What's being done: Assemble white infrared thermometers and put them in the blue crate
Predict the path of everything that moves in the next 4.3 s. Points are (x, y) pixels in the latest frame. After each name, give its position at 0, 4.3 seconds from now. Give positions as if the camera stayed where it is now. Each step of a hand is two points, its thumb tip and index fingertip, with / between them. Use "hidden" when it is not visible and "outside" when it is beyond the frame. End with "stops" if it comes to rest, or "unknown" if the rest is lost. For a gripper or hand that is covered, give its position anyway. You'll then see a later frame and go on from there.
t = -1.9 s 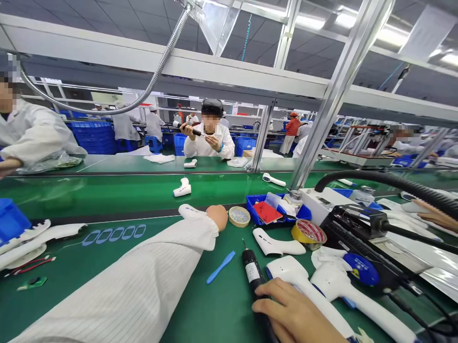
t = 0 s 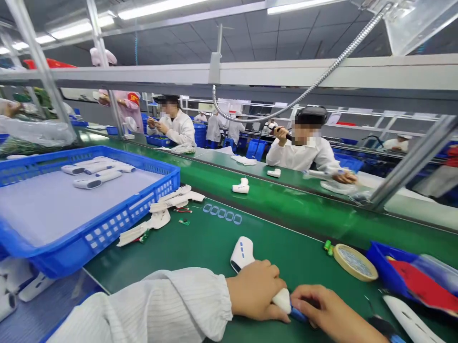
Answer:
white infrared thermometer with blue trim: (249, 264) (274, 324)
blue plastic pry tool: (298, 313) (336, 294)
left hand: (294, 329)/(280, 290) outside
right hand: (291, 300)/(292, 317) outside

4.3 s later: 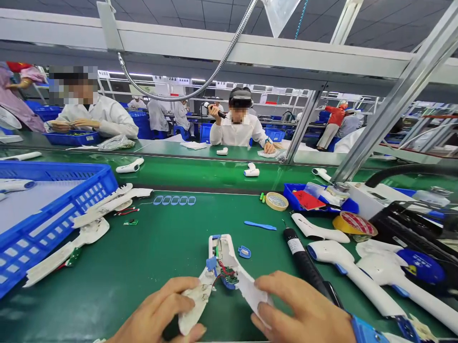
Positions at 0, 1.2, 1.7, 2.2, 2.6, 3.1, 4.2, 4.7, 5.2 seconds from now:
white infrared thermometer with blue trim: (217, 269) hidden (179, 239) (213, 250) (201, 252) (207, 260) (211, 273) (211, 275) (213, 269)
white thermometer shell half: (252, 293) (245, 228) stops

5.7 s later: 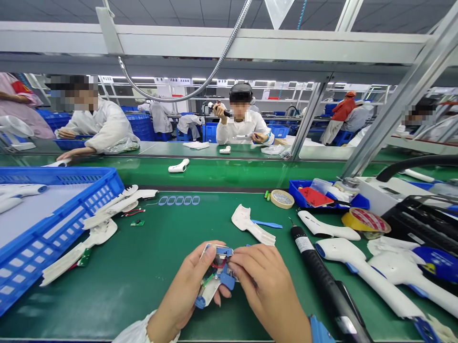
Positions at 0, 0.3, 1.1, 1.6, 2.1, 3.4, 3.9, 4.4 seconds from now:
white infrared thermometer with blue trim: (218, 272) (219, 272) (214, 272) (216, 273) (211, 269) stops
left hand: (217, 243)/(225, 246) (218, 243)/(223, 243) (225, 265)/(224, 251) (227, 272)/(229, 260) (217, 259)/(219, 250) (212, 253)/(211, 243) (213, 261)/(213, 252) (211, 264)/(210, 250)
right hand: (238, 262)/(230, 263) (238, 258)/(229, 260) (232, 273)/(222, 262) (229, 272)/(220, 264) (226, 286)/(225, 266) (228, 278)/(219, 259) (226, 277)/(210, 266) (221, 281)/(209, 269)

